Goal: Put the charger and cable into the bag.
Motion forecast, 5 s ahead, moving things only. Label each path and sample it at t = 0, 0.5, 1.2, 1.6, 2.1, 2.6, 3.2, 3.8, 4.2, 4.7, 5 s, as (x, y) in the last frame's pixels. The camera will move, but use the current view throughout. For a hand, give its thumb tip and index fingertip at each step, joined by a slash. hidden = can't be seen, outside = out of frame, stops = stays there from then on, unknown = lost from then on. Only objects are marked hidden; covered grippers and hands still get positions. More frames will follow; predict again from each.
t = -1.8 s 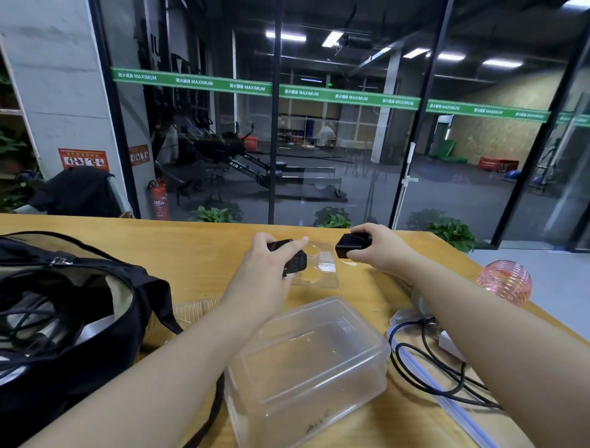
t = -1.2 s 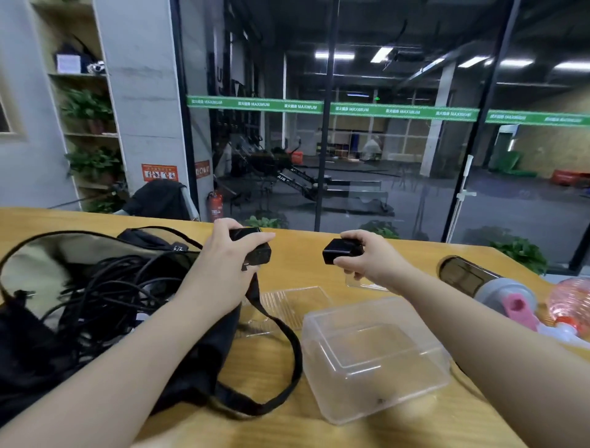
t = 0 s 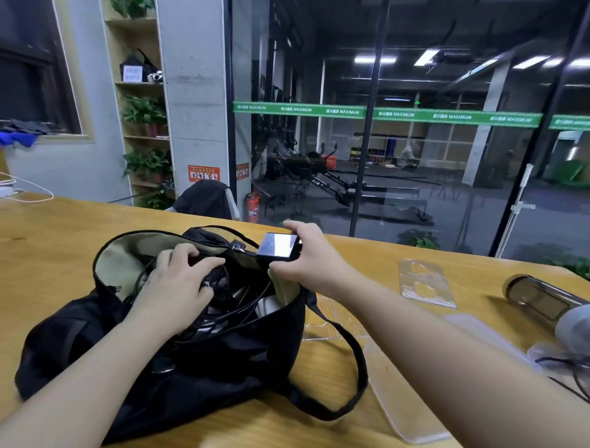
black charger block: (278, 249) (235, 262) (240, 282) hidden hidden hidden hidden hidden hidden hidden hidden
coiled black cable: (570, 374) (570, 374) (570, 374) (570, 374) (570, 374) (570, 374) (570, 374) outside outside outside outside
left hand: (205, 283)/(221, 255) (192, 277)/(205, 261) (207, 274)/(227, 267) (255, 267)/(264, 255) (391, 282)/(374, 248) (578, 334)/(565, 286) outside outside outside outside outside
right hand: (269, 263)/(278, 221) (230, 282)/(233, 247) (233, 295)/(238, 273) (274, 279)/(267, 264) (404, 280)/(409, 246) (583, 333)/(581, 305) outside outside outside outside outside

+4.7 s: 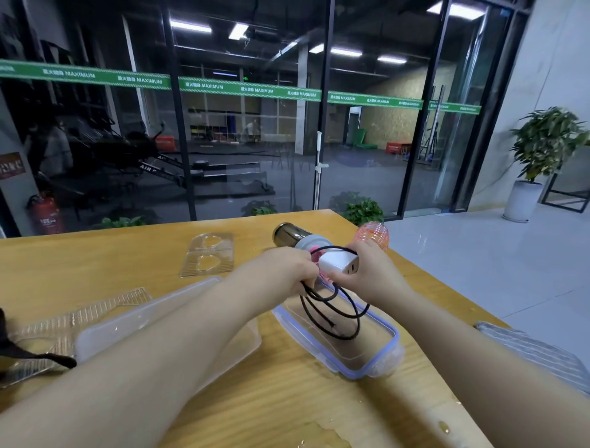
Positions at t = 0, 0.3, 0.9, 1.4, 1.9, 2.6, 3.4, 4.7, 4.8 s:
coiled black cable: (330, 296) (308, 254) (202, 204) (20, 218) outside outside outside outside outside
white charger block: (338, 264) (333, 232) (224, 165) (13, 154) outside outside outside outside outside
left hand: (307, 279)/(310, 282) (291, 229)/(295, 231) (177, 176)/(181, 178) outside outside outside outside outside outside
right hand: (323, 268)/(340, 256) (318, 236)/(333, 235) (211, 176)/(232, 139) (18, 185)/(51, 122) outside outside outside outside outside

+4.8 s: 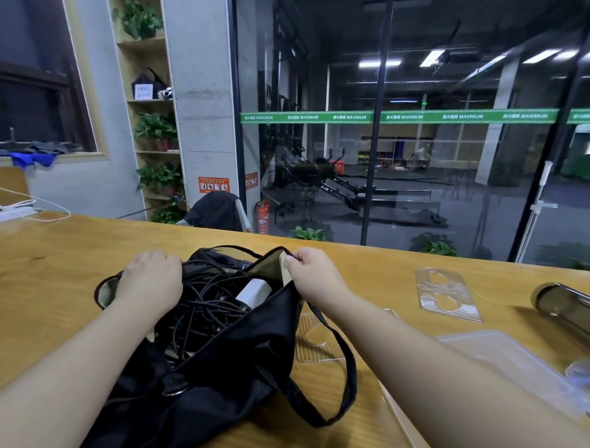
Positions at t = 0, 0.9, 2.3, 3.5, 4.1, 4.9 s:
black duffel bag: (194, 356) (183, 365) (180, 359) (234, 348) (231, 335) (209, 341)
left hand: (173, 265)/(173, 265) (260, 298)/(269, 284) (165, 286)/(180, 275) (257, 260)/(276, 257) (243, 277)/(266, 271) (254, 253)/(254, 257)
right hand: (287, 254)/(292, 273) (298, 270)/(295, 285) (302, 256)/(294, 256) (264, 278)/(262, 284) (274, 267)/(274, 286) (264, 266)/(256, 265)

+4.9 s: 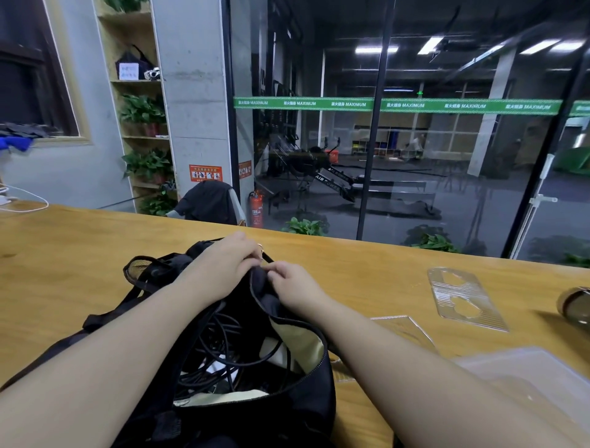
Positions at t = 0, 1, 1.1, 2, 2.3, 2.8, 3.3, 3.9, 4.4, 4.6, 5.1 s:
black duffel bag: (207, 365) (205, 377) (191, 376) (180, 398) (168, 416) (148, 426) (141, 423) (153, 374) (137, 329) (127, 318) (105, 293)
left hand: (258, 256)/(258, 260) (240, 278)/(245, 281) (246, 278)/(253, 282) (249, 282)/(259, 285) (227, 304)/(230, 310) (176, 413)/(167, 437) (227, 417)/(212, 355) (226, 350)/(225, 295) (217, 340)/(226, 321) (215, 332)/(211, 307) (169, 301)/(180, 285)
right hand: (269, 270)/(259, 268) (273, 254)/(275, 259) (290, 254)/(290, 259) (281, 267)/(268, 267) (279, 270)/(270, 269) (294, 258)/(281, 256) (277, 238)/(266, 238) (255, 352)/(267, 303) (257, 328)/(242, 290) (253, 324)/(239, 288) (255, 316)/(252, 307)

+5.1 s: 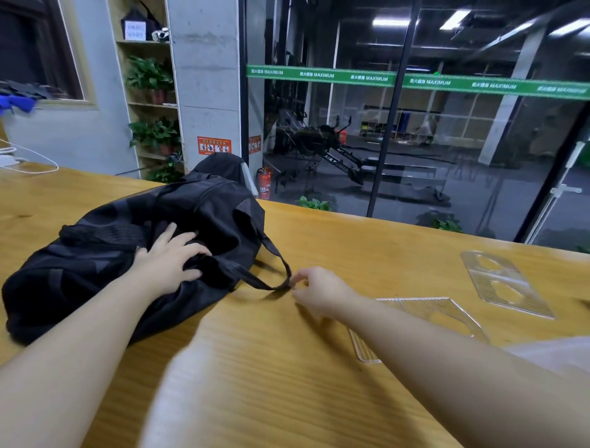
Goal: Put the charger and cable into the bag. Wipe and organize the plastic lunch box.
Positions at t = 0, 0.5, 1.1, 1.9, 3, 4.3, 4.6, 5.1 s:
black duffel bag: (138, 257) (115, 239) (313, 290) stops
clear plastic lunch box: (553, 369) (553, 369) (553, 369) (553, 369) outside hidden outside outside
left hand: (200, 270)/(210, 254) (158, 251)/(176, 232) (244, 287)/(247, 250) outside/(542, 329) outside/(588, 343) unknown
right hand: (293, 290)/(288, 281) (280, 319)/(283, 282) (295, 326)/(298, 316) outside/(587, 346) outside outside outside unknown

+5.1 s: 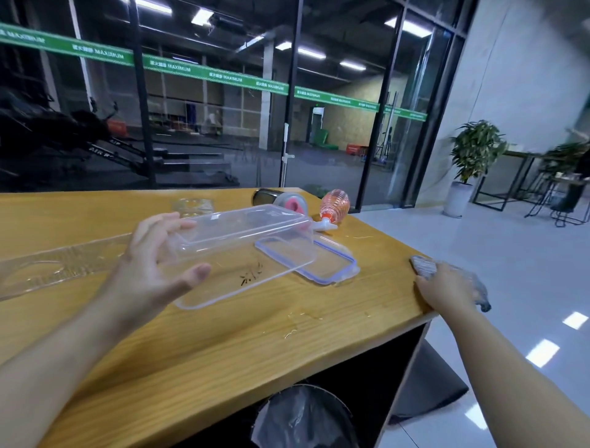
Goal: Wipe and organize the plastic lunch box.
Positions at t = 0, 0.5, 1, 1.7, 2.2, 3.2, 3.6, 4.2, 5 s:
clear plastic lunch box: (240, 256) (236, 247) (198, 217) (172, 179) (147, 176) (170, 179) (163, 180) (107, 133) (145, 212)
gray striped cloth: (454, 279) (410, 235) (271, 212) (176, 225) (159, 238) (199, 183) (164, 218) (168, 211) (244, 208)
left hand: (207, 273)/(201, 225) (197, 267)/(194, 216) (172, 258)/(160, 205) (153, 241)/(127, 188) (114, 211)/(90, 178) (129, 236)/(132, 184) (120, 233)/(129, 177) (117, 223)/(88, 161) (84, 210)/(99, 200)
right hand: (426, 277)/(439, 273) (436, 210)/(425, 221) (310, 195)/(277, 196) (200, 203)/(177, 208) (175, 221)/(166, 229) (195, 170)/(194, 172) (156, 215)/(144, 216) (155, 217)/(150, 223) (237, 197)/(238, 216)

